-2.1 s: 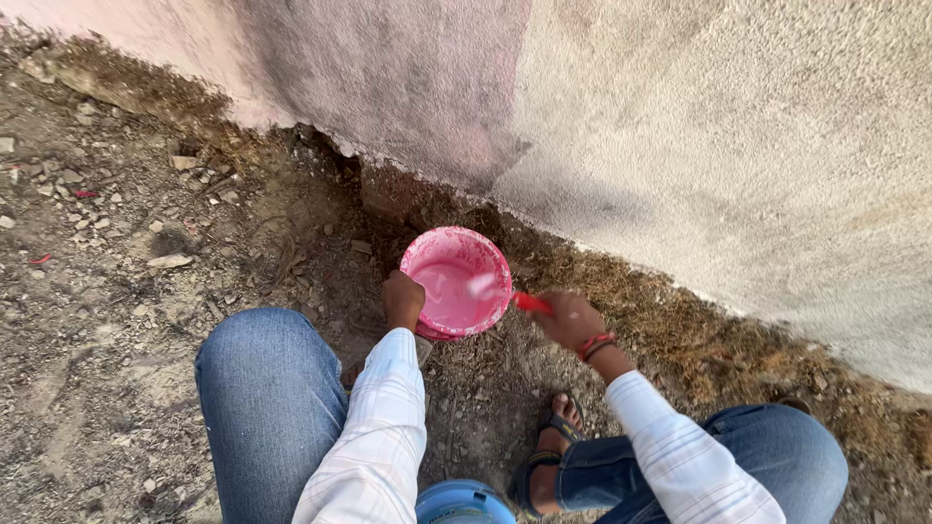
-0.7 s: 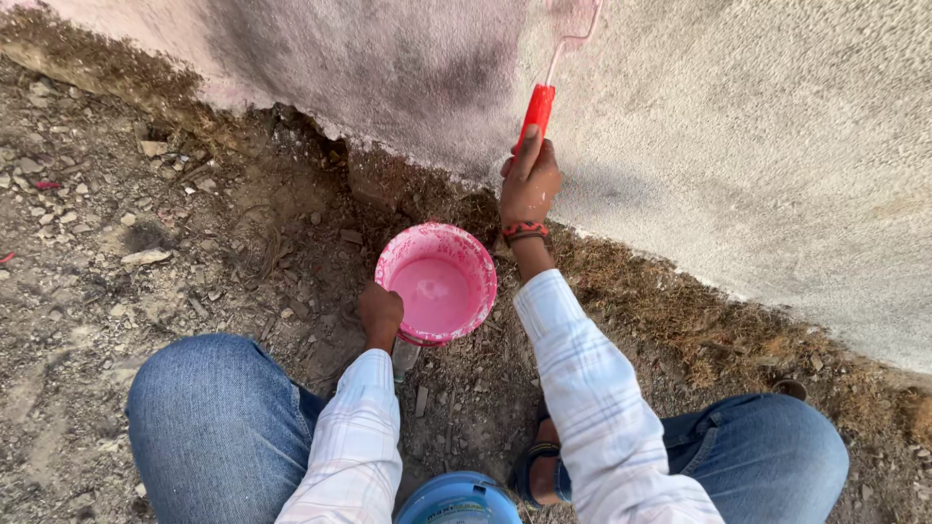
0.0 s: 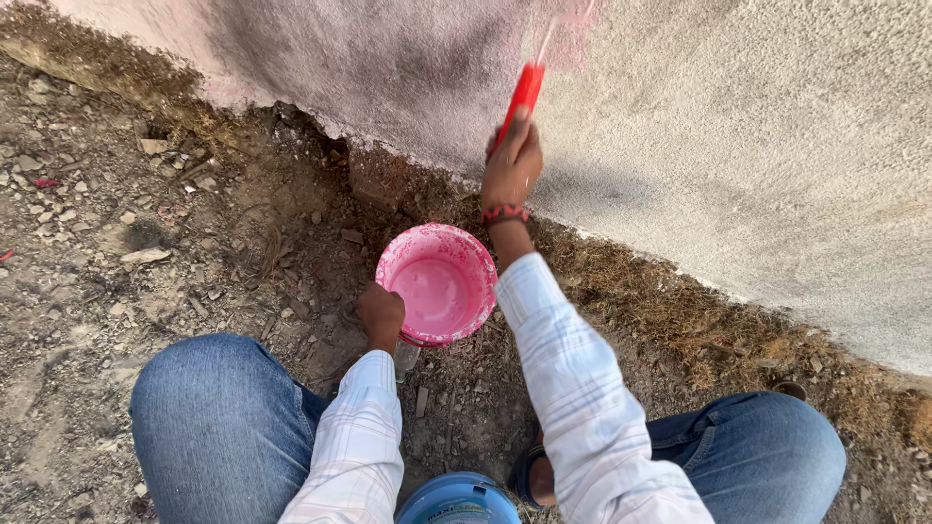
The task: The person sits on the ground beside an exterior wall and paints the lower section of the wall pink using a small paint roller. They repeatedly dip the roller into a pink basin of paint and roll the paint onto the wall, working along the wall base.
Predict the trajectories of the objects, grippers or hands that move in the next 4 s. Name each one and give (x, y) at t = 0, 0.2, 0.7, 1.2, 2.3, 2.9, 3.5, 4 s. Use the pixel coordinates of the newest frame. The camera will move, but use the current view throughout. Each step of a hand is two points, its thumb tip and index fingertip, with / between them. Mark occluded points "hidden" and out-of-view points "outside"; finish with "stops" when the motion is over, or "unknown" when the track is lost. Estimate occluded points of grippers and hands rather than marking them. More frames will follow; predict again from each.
small red-handled paint roller: (532, 74) (524, 129) (531, 84) (537, 182) (508, 232) (509, 241) (542, 187) (571, 169)
left hand: (393, 290)/(378, 289) (395, 289)/(379, 288) (393, 289)/(379, 288) (392, 290)/(380, 290) (380, 299)/(368, 300) (381, 303)/(371, 295) (375, 300)/(365, 301) (387, 296)/(374, 295)
right hand: (525, 115)/(500, 135) (521, 160)/(500, 175) (524, 127)/(499, 145) (537, 202)/(531, 221) (510, 239)/(491, 264) (520, 250)/(505, 271) (553, 182)/(544, 189) (596, 166)/(576, 166)

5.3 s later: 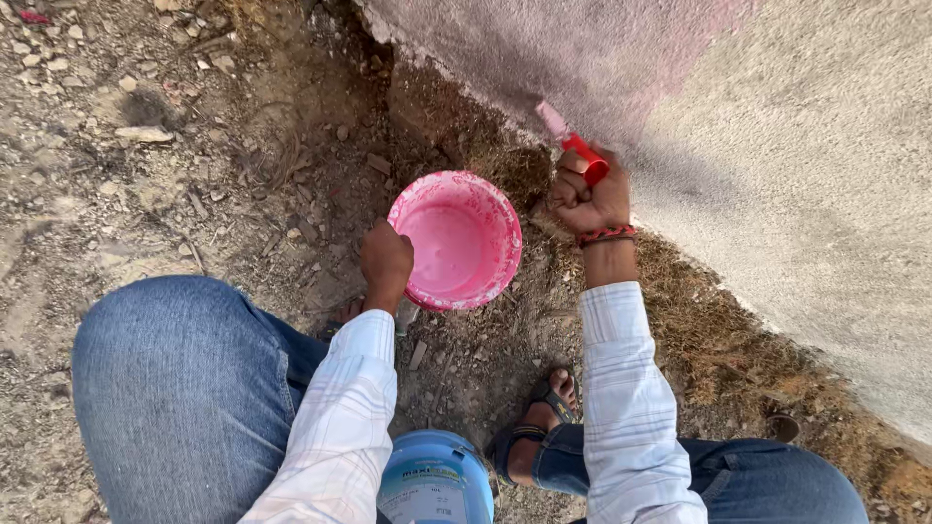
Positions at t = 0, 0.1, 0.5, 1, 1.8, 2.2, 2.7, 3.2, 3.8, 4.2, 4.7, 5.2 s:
pink paint basin: (454, 240) (454, 240) (456, 242) (456, 243) (452, 233) (451, 228) (448, 228) (448, 228) (444, 227) (440, 221) (468, 229) (486, 254)
small red-handled paint roller: (574, 143) (557, 143) (551, 135) (533, 129) (721, 55) (727, 77) outside (755, 37) (702, 88) (619, 180) (540, 270) (497, 262)
left hand: (403, 237)/(389, 233) (401, 238)/(389, 234) (405, 239)/(388, 234) (404, 239)/(389, 233) (403, 227)/(389, 224) (406, 224)/(391, 222) (403, 221)/(388, 218) (405, 221)/(388, 218) (402, 219)/(385, 214) (400, 212)/(384, 201) (429, 212)/(419, 194) (457, 224)/(451, 216)
right hand: (595, 143)/(579, 146) (571, 143)/(550, 139) (568, 130)/(552, 132) (542, 119)/(541, 136) (776, 43)/(747, 56) (705, 130)/(675, 142) (790, 30)/(723, 26) (725, 90)/(667, 95) (682, 125)/(638, 144) (615, 208)/(601, 224) (551, 290)/(562, 281) (511, 269)/(515, 267)

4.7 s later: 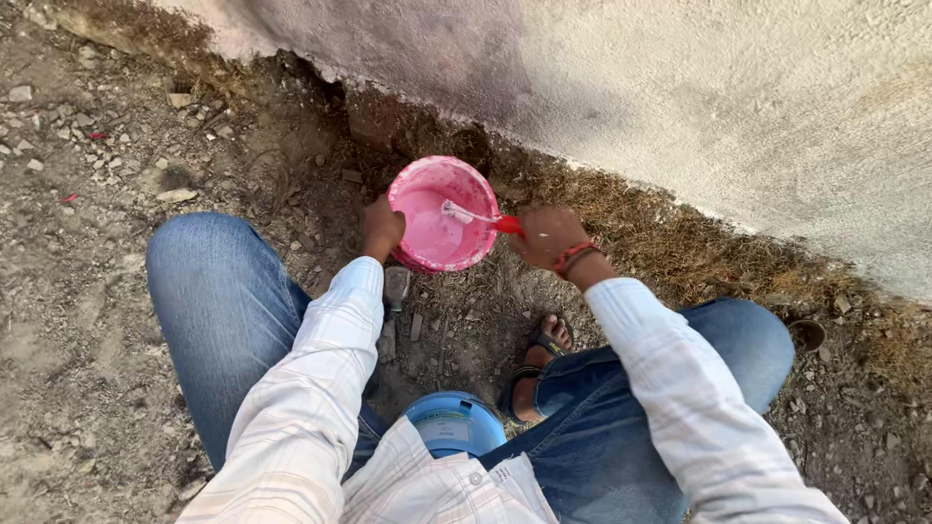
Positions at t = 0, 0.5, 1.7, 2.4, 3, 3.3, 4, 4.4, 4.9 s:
pink paint basin: (441, 214) (460, 230) (454, 238) (451, 226) (443, 226) (431, 227) (417, 234) stops
small red-handled paint roller: (497, 223) (472, 235) (467, 235) (495, 247) (506, 241) (541, 147) outside (574, 55) outside
left hand: (403, 206)/(393, 195) (427, 209)/(423, 206) (413, 232)/(404, 219) (411, 221)/(385, 202) (405, 227)/(389, 219) (389, 233)/(378, 228) (378, 247)/(364, 247) stops
right hand: (509, 235)/(521, 229) (485, 237)/(490, 236) (470, 237)/(473, 235) (519, 255)/(510, 260) (519, 251)/(524, 270) (539, 172)/(533, 188) outside (565, 80)/(546, 98) outside

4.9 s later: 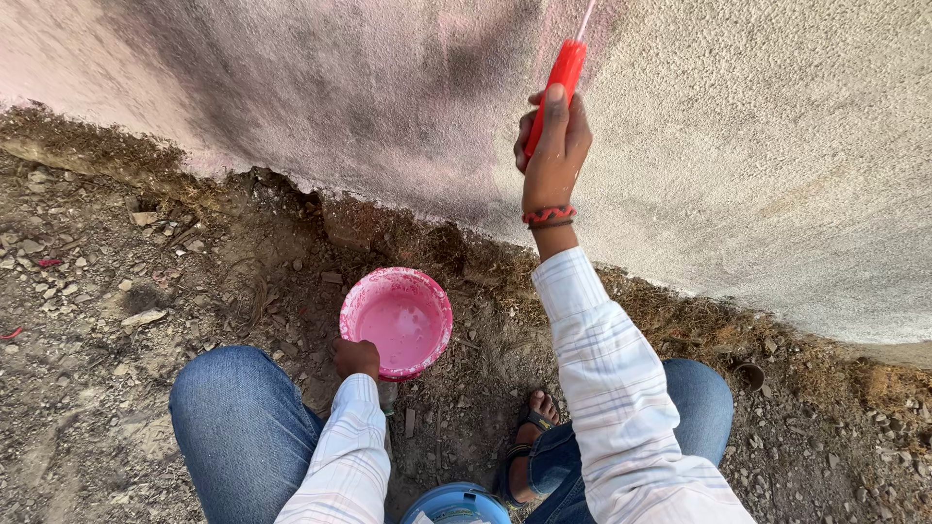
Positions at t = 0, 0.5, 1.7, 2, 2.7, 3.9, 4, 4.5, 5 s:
small red-handled paint roller: (571, 54) (543, 95) (538, 139) (513, 226) (527, 203) (510, 196) (498, 223) (490, 197) (496, 221)
right hand: (561, 95)/(534, 109) (534, 126)/(511, 141) (534, 169)/(514, 183) (512, 241)/(498, 255) (526, 220)/(509, 229) (503, 218)/(490, 225) (496, 236)/(487, 248) (486, 218)/(479, 231) (494, 239)/(480, 251)

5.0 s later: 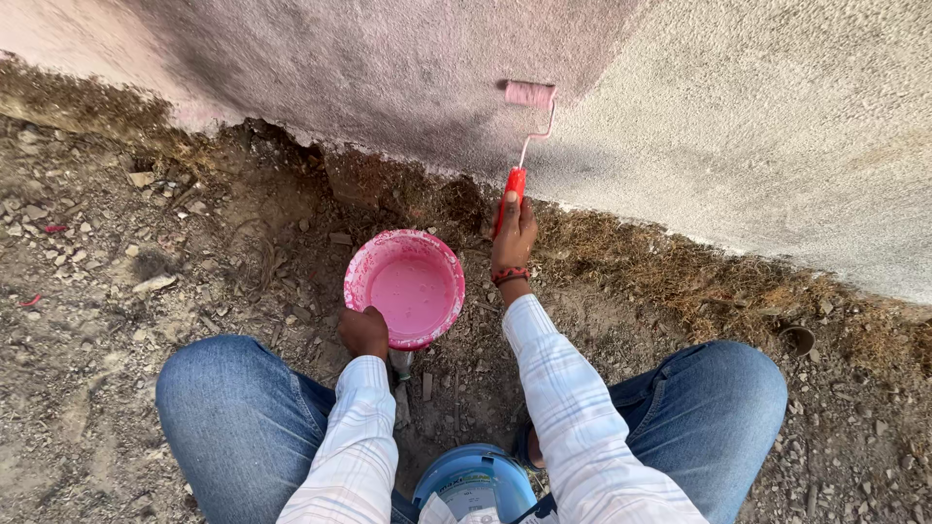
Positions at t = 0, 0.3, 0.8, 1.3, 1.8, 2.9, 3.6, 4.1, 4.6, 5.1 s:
small red-handled paint roller: (517, 173) (511, 218) (531, 192) (526, 188) (521, 211) (551, 173) (666, 4) (638, 72) (631, 35) (558, 209)
right hand: (515, 194)/(499, 207) (509, 222)/(498, 240) (531, 200)/(519, 215) (528, 200)/(515, 207) (524, 212)/(513, 217) (550, 184)/(532, 202) (656, 39)/(605, 77) (625, 92)/(596, 124) (622, 58)/(585, 95) (555, 209)/(546, 235)

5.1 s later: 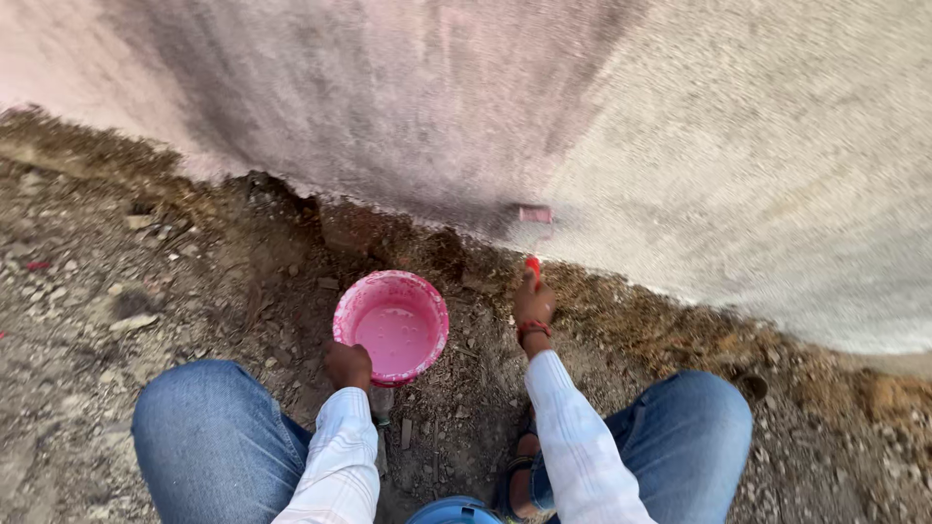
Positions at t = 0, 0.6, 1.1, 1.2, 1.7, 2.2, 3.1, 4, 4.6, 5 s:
pink paint basin: (390, 326) (401, 325) (404, 323) (403, 323) (447, 291) (419, 295) (385, 320) stops
small red-handled paint roller: (532, 262) (423, 325) (411, 338) (423, 329) (504, 303) (548, 248) (630, 116) (644, 98) (548, 237) (559, 206)
left hand: (355, 343)/(332, 347) (363, 345)/(352, 347) (365, 344)/(354, 346) (362, 342)/(351, 341) (404, 286)/(393, 277) (379, 298)/(374, 291) (343, 328)/(339, 328) (343, 326)/(333, 326) stops
right hand: (529, 261)/(521, 285) (421, 325)/(441, 324) (414, 337)/(421, 333) (426, 334)/(430, 326) (515, 318)/(514, 304) (552, 270)/(549, 264) (618, 149)/(595, 149) (632, 133)/(599, 143) (544, 251)/(531, 269) (549, 223)/(535, 235)

